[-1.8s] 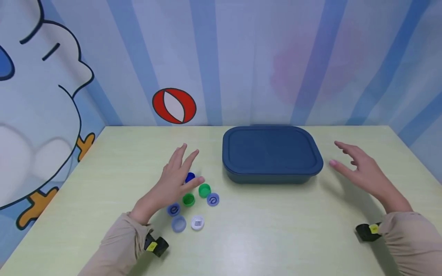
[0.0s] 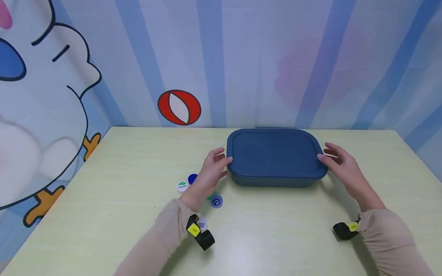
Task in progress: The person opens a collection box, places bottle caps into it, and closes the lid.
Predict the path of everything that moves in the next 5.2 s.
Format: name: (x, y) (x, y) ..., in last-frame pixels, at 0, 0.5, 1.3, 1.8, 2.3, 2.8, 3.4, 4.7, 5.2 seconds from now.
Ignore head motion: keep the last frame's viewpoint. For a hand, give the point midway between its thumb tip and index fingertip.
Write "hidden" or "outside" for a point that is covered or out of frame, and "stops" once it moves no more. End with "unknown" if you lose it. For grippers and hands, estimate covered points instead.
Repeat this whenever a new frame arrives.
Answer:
dark blue box lid: (276, 153) (276, 153) (276, 153) (276, 154) (276, 157) (277, 161) (279, 166) (281, 178) (281, 182)
dark blue plastic box: (276, 182) (276, 182) (275, 183) (276, 183) (276, 187) (277, 191) (278, 197) (280, 211) (281, 217)
left hand: (226, 151) (229, 150) (231, 150) (231, 152) (231, 155) (231, 158) (231, 162) (232, 170) (230, 174)
right hand: (315, 147) (312, 144) (306, 146) (307, 147) (308, 149) (308, 152) (310, 158) (314, 169) (315, 173)

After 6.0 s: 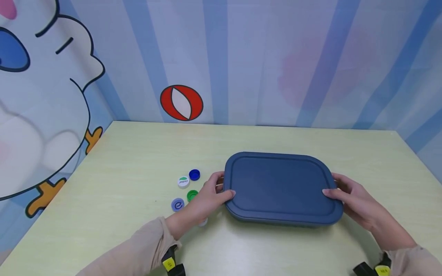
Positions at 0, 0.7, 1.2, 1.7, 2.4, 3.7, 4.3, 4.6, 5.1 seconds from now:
dark blue box lid: (282, 187) (282, 194) (282, 199) (282, 202) (282, 202) (282, 209) (282, 209) (282, 210) (285, 203)
dark blue plastic box: (281, 223) (281, 231) (281, 237) (282, 241) (282, 242) hidden hidden hidden (282, 241)
left hand: (230, 177) (229, 183) (228, 187) (228, 189) (226, 182) (226, 188) (226, 188) (226, 189) (226, 182)
right hand: (316, 177) (317, 183) (318, 188) (319, 190) (322, 187) (324, 194) (326, 195) (326, 195) (328, 187)

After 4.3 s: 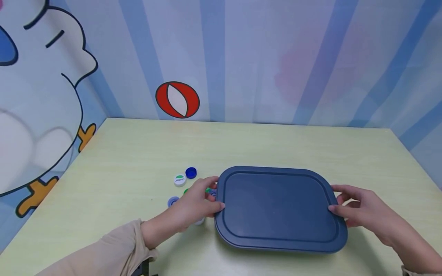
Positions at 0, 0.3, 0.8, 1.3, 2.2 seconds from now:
dark blue box lid: (279, 207) (279, 207) (282, 201) (274, 181) (275, 153)
left hand: (223, 187) (223, 187) (223, 180) (218, 164) (222, 141)
right hand: (322, 193) (322, 193) (324, 185) (317, 167) (311, 143)

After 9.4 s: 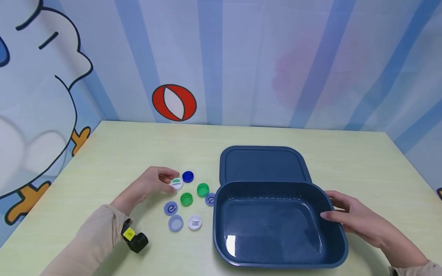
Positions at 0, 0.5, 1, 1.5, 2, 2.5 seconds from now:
white bottle cap with green logo: (176, 183) (176, 181) (174, 175) (185, 171) (202, 173) (220, 175)
left hand: (181, 179) (182, 179) (180, 173) (190, 170) (205, 172) (223, 175)

